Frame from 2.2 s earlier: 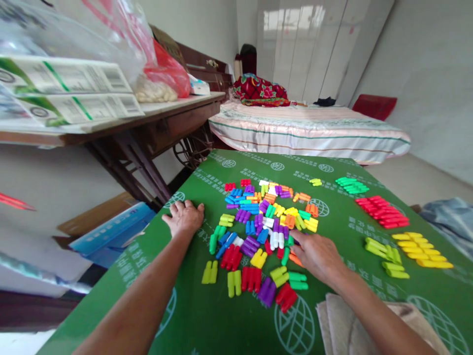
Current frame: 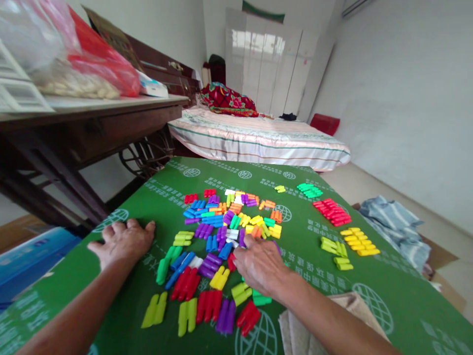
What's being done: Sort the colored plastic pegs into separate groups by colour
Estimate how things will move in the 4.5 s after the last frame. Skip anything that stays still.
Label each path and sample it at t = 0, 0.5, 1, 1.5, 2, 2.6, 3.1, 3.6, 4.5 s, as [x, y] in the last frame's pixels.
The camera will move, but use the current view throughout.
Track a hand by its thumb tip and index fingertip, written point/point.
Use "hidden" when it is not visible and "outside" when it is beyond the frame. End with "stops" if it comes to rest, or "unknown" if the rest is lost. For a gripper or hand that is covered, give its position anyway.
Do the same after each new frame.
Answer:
green plastic peg: [246, 265] [242, 255] [246, 264] [250, 271] [256, 301] [264, 329] [285, 334] outside outside
left hand: [150, 220]/[136, 225] [150, 223]/[136, 228] [149, 228]/[135, 231] [150, 228]/[137, 231] [175, 249]/[180, 241] [227, 285]/[221, 294] [215, 288]/[219, 288] outside/[287, 339] outside
right hand: [238, 258]/[242, 263] [236, 253]/[239, 252] [238, 265]/[240, 272] [234, 259]/[239, 270] [238, 280]/[240, 293] [247, 305]/[244, 309] [274, 311]/[268, 309] [277, 344]/[265, 326] outside

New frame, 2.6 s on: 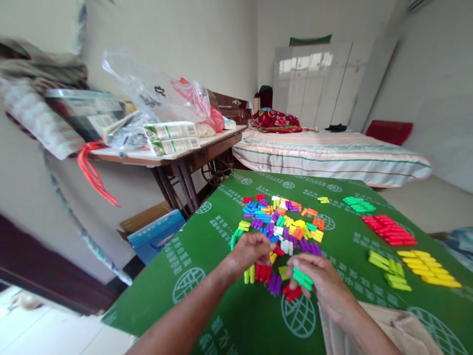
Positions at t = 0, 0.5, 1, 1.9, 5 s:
green plastic peg: [302, 279] [319, 292] [319, 318] [312, 321] [366, 209]
left hand: [278, 247]/[272, 254] [267, 253]/[270, 255] outside/[319, 293] [322, 349]/[313, 320] [228, 242]/[223, 245]
right hand: [291, 258]/[288, 267] [310, 271]/[306, 277] [311, 287]/[303, 284] outside/[309, 320] [339, 220]/[334, 217]

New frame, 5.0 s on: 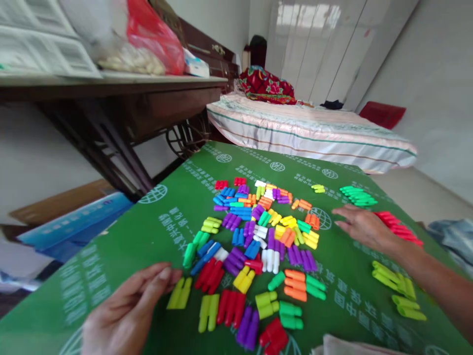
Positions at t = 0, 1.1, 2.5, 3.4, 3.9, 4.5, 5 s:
blue plastic peg: [238, 238] [238, 238] [250, 278] [253, 266] [260, 262] [258, 262] [246, 267]
blue plastic peg: [205, 257] [205, 257] [194, 279] [200, 271] [202, 267] [206, 269] [206, 269]
left hand: [168, 273]/[164, 269] [174, 277]/[178, 274] [188, 298]/[193, 284] [194, 294]/[194, 293] [206, 288]/[208, 284] [187, 284]/[186, 269] [220, 289]/[210, 263]
right hand: [336, 221]/[329, 215] [245, 227]/[248, 218] [251, 288]/[252, 266] [252, 278]/[257, 255] [261, 272]/[267, 251] [261, 274]/[263, 250] [257, 277]/[252, 258]

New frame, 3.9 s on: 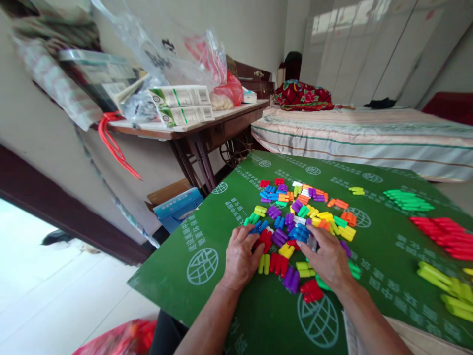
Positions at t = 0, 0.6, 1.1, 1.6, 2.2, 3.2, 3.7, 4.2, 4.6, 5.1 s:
blue plastic peg: [299, 234] [298, 234] [288, 236] [288, 237] hidden [288, 252] [294, 252] stops
white plastic peg: [307, 240] [307, 240] [307, 240] [307, 240] [307, 240] [307, 240] [307, 240] [307, 241] [309, 235] [325, 224]
left hand: [261, 243]/[262, 241] [250, 237]/[249, 228] [270, 247]/[262, 230] [271, 250]/[265, 236] [266, 252]/[264, 240] [263, 243]/[262, 235] [265, 240]/[265, 233] [265, 242]/[266, 232] [265, 242]/[264, 231] [263, 241]/[261, 231]
right hand: [300, 239]/[304, 228] [300, 241]/[301, 226] [297, 243]/[293, 230] [297, 243]/[293, 236] [271, 234]/[261, 233] [282, 250]/[278, 243] [313, 234]/[307, 232] [310, 245]/[303, 234] [310, 239]/[307, 238] [336, 220]/[331, 215]

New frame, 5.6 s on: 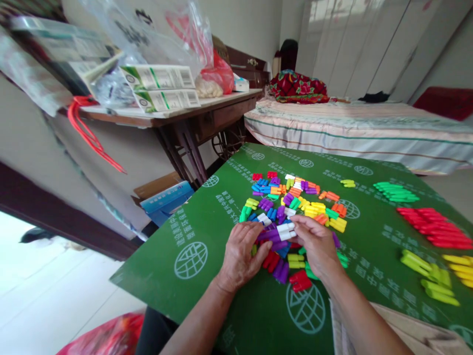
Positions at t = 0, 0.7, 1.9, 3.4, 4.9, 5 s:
white plastic peg: [286, 231] [284, 231] [284, 243] [312, 209] [325, 200] [325, 199]
purple plastic peg: [268, 236] [270, 237] [275, 231] [277, 217] stops
left hand: [269, 245]/[268, 230] [269, 244]/[269, 237] [271, 240]/[276, 231] [246, 225]/[242, 221] [233, 200]/[229, 199] [230, 194]/[226, 193]
right hand: [292, 224]/[290, 219] [290, 230]/[289, 222] [288, 238]/[281, 228] [316, 210]/[319, 208] [330, 201]/[331, 201] [329, 201]/[330, 201]

